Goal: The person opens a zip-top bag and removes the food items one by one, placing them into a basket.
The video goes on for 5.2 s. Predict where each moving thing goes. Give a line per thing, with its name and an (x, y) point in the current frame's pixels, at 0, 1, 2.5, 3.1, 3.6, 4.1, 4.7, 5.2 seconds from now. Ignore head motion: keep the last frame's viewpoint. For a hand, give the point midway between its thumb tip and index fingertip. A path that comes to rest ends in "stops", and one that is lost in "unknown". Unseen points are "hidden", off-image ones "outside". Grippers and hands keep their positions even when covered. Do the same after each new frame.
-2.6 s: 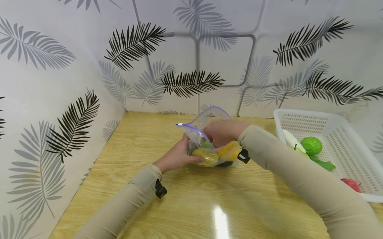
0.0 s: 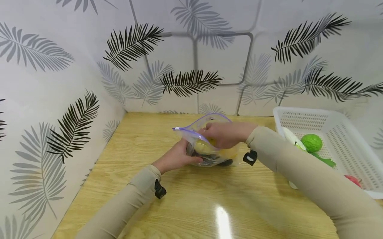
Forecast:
clear zip-top bag with purple seal: (206, 141) (214, 141) (213, 142) (209, 143) stops
yellow potato: (205, 146) (298, 124) hidden (303, 134) stops
yellow bell pepper: (227, 151) (227, 151) (227, 151) (227, 151) (227, 151) (216, 144) stops
right hand: (206, 140) (289, 122) (242, 121) (216, 137) (217, 144) (218, 143) (219, 141) (216, 138)

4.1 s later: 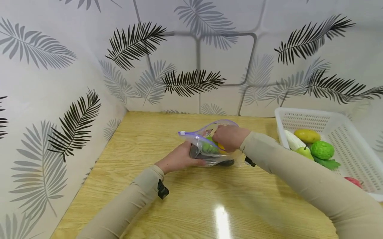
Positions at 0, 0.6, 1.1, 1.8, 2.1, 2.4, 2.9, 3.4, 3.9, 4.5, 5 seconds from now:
yellow bell pepper: (220, 145) (222, 145) (220, 145) (239, 117) (273, 122) (318, 149) (336, 172) (332, 174) stops
right hand: (220, 144) (221, 141) (218, 139) (237, 114) (268, 118) (308, 142) (323, 164) (320, 165) (275, 139) (218, 132) (215, 142)

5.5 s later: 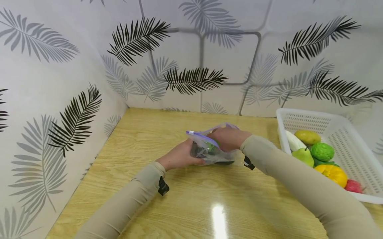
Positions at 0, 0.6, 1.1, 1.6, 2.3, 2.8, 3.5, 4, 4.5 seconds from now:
green lettuce with dark speckles: (211, 145) (211, 144) (214, 135) (237, 129) (317, 136) (336, 155) (336, 161) stops
right hand: (212, 141) (210, 139) (214, 134) (238, 125) (311, 133) (329, 151) (300, 139) (233, 132) (218, 142)

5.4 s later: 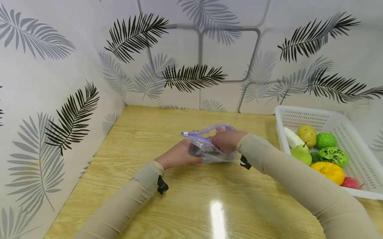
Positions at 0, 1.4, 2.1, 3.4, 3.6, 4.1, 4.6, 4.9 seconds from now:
clear zip-top bag with purple seal: (210, 145) (213, 143) (211, 142) (218, 142) (218, 142) (218, 142) (213, 145) (211, 145)
dark purple eggplant: (213, 155) (211, 144) (217, 140) (322, 140) (320, 146) (328, 150) stops
right hand: (214, 144) (210, 140) (220, 134) (316, 145) (314, 146) (286, 132) (223, 134) (216, 136)

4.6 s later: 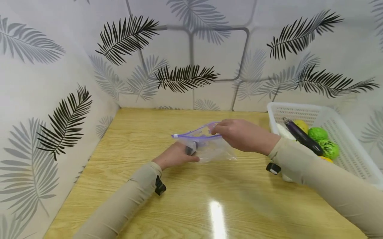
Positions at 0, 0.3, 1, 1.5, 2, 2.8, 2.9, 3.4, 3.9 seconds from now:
dark avocado: (191, 149) (191, 149) (191, 149) (192, 147) (198, 145) (242, 117) (257, 114) (291, 130) (286, 138)
right hand: (217, 133) (210, 135) (198, 142) (193, 144) (200, 145) (243, 119) (256, 116) (288, 130) (285, 133)

